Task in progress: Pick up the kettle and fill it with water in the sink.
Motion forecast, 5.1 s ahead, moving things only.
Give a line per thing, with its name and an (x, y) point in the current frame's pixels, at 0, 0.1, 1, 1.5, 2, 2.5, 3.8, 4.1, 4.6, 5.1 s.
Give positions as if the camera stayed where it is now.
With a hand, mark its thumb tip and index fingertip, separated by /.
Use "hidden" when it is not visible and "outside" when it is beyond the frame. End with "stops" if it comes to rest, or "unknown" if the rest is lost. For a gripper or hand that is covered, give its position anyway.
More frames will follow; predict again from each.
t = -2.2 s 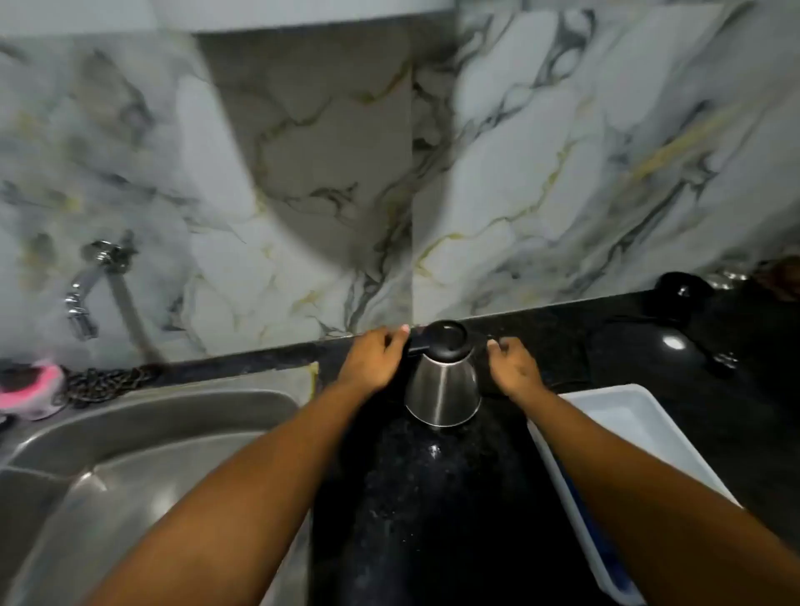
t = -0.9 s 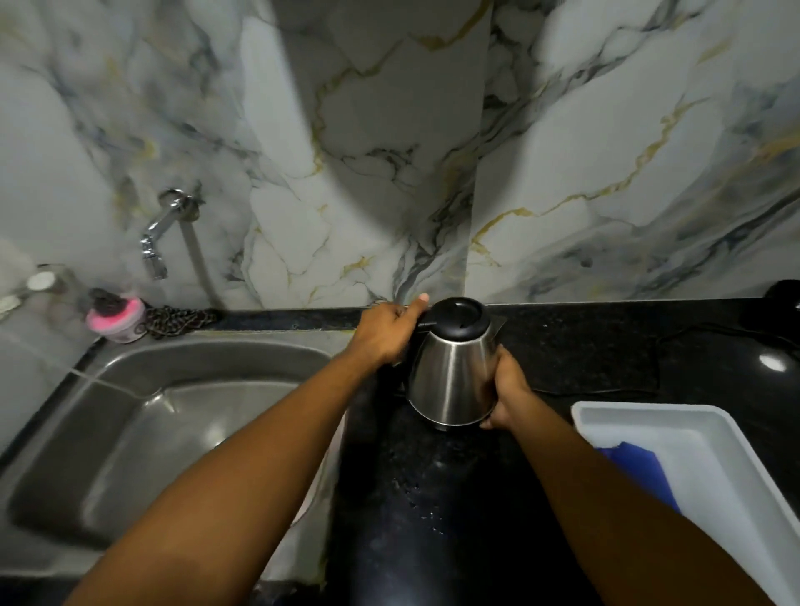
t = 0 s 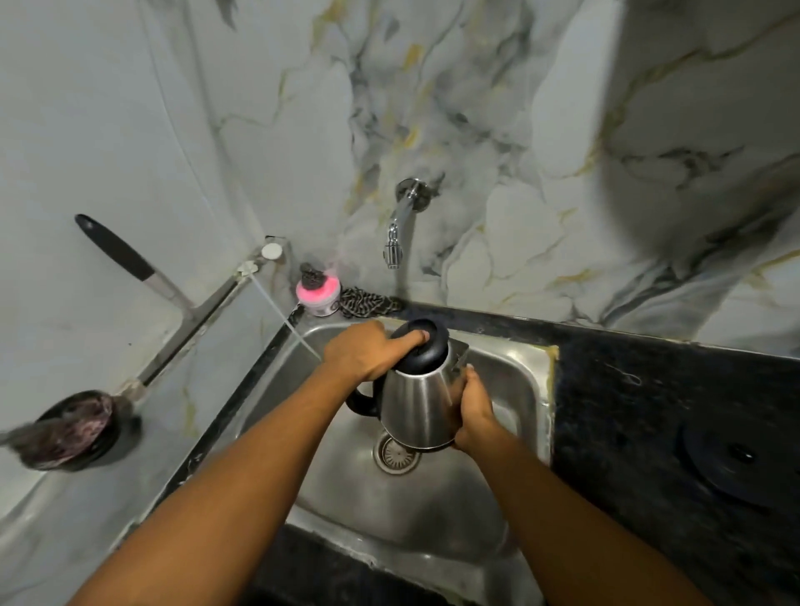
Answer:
steel electric kettle with black lid and handle: (421, 390) (411, 381) (387, 331) (385, 322) (388, 318) (388, 323) (394, 333) (394, 335) (395, 338) (400, 342)
left hand: (428, 332)/(389, 362) (405, 311)/(378, 345) (350, 284)/(350, 304) (349, 275)/(350, 290) (352, 270)/(353, 290) (350, 273)/(353, 296) (349, 279)/(349, 301) (347, 281)/(353, 304) (349, 282)/(354, 309) (355, 299)/(355, 313)
right hand: (461, 362)/(438, 378) (452, 354)/(431, 371) (379, 253)/(407, 262) (398, 257)/(400, 242) (398, 259)/(389, 253) (382, 259)/(393, 252) (432, 349)/(423, 348) (433, 351)/(419, 351) (437, 347)/(425, 347) (373, 249)/(396, 244)

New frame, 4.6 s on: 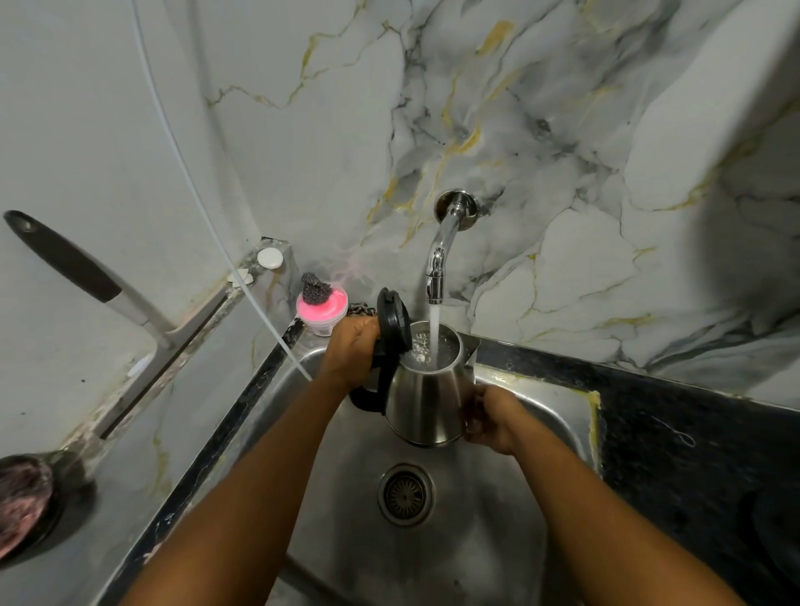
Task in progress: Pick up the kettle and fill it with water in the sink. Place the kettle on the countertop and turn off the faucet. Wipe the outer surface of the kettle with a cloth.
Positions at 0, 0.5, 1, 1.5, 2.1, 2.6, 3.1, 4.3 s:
steel electric kettle with black lid and handle: (429, 387) (433, 390) (426, 394) (431, 394) (445, 430) (591, 499) outside outside
left hand: (379, 318)/(380, 348) (378, 332)/(378, 350) (375, 328)/(374, 353) (376, 335)/(376, 348) (424, 368)/(375, 388) (592, 441)/(512, 432) outside outside
right hand: (472, 395)/(458, 394) (415, 281)/(441, 275) (427, 289)/(430, 285) (440, 290)/(449, 266) (478, 407)/(466, 425) (620, 464)/(596, 481) outside outside

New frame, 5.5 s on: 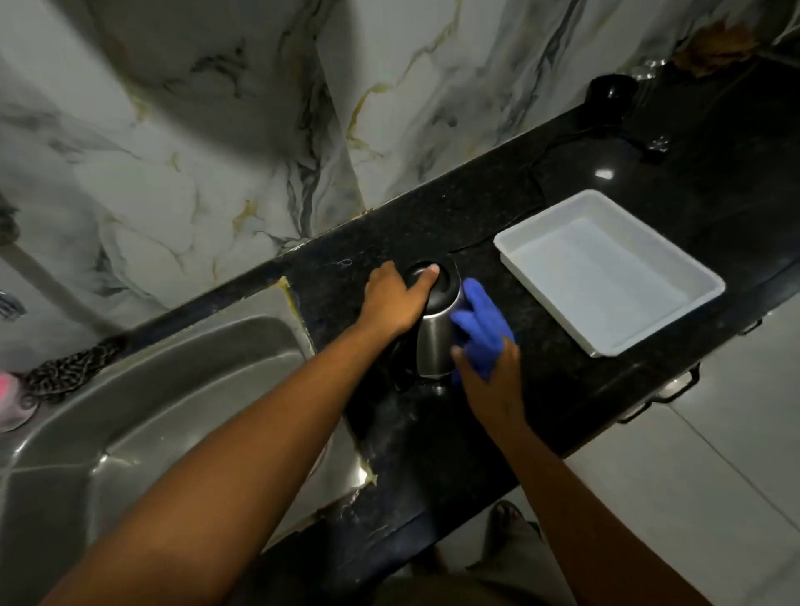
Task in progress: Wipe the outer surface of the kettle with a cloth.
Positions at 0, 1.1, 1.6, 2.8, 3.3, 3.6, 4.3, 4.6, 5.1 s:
steel electric kettle with black lid and handle: (438, 321) (433, 306) (429, 304) (430, 301) (435, 303) (439, 311) (433, 311) (432, 310) (436, 319)
blue cloth: (482, 327) (467, 348) (463, 323) (464, 312) (459, 350) (463, 343) (446, 335) (446, 328) (454, 353)
left hand: (433, 265)/(405, 270) (431, 263)/(405, 280) (432, 264)/(403, 275) (431, 263)/(410, 280) (431, 266)/(417, 284) (435, 270)/(423, 287) (436, 282)/(405, 252) (435, 285)/(407, 250) (431, 302)/(426, 255)
right hand: (457, 358)/(475, 346) (423, 349)/(480, 339) (474, 313)/(474, 301) (473, 312)/(477, 298) (482, 321)/(474, 311) (481, 308)/(464, 305) (470, 296)/(464, 282) (470, 284)/(466, 264) (475, 305)/(460, 301)

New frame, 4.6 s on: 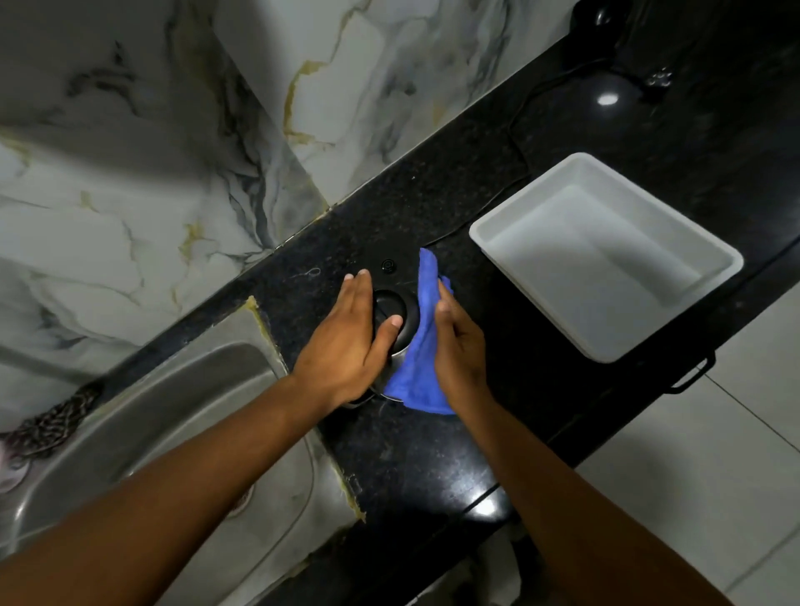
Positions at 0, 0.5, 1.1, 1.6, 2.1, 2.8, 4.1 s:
steel electric kettle with black lid and handle: (396, 342) (399, 356) (400, 358) (393, 356) (375, 372) (387, 370) (351, 365)
blue cloth: (424, 344) (437, 369) (450, 372) (446, 370) (437, 388) (432, 390) (390, 360)
left hand: (394, 317)/(362, 273) (389, 342)/(382, 279) (388, 340)/(356, 265) (384, 328)/(324, 292) (376, 352)/(345, 284) (389, 319)/(305, 310) (394, 375)/(324, 295)
right hand: (438, 304)/(432, 279) (448, 325)/(433, 316) (449, 326)/(436, 324) (430, 318)/(421, 309) (416, 337)/(412, 321) (425, 340)/(416, 331) (361, 319)/(350, 319)

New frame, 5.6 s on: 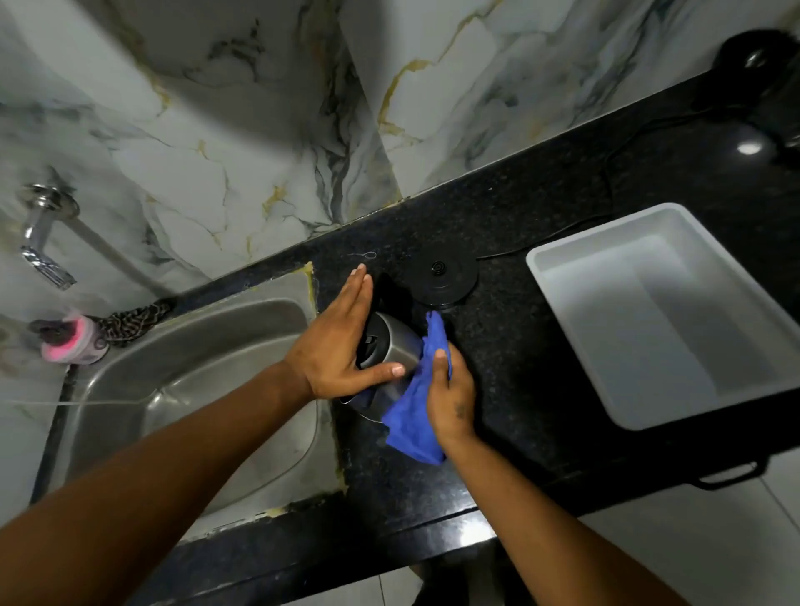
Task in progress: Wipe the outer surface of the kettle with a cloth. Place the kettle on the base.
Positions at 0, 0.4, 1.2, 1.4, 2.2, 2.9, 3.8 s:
steel electric kettle with black lid and handle: (384, 360) (388, 366) (373, 366) (372, 364) (378, 323) (428, 235) (433, 247)
blue cloth: (419, 397) (596, 303) (583, 317) stops
left hand: (406, 363)/(368, 279) (402, 363)/(368, 278) (353, 384)/(318, 347) (395, 411)/(328, 358) (389, 361)/(337, 296) (426, 261)/(400, 196) (432, 274)/(397, 215)
right hand: (441, 356)/(437, 342) (608, 254)/(575, 294) (532, 257)/(537, 234) (401, 308)/(393, 270) (405, 266)/(403, 257) (478, 194)/(480, 197) (480, 223)/(493, 211)

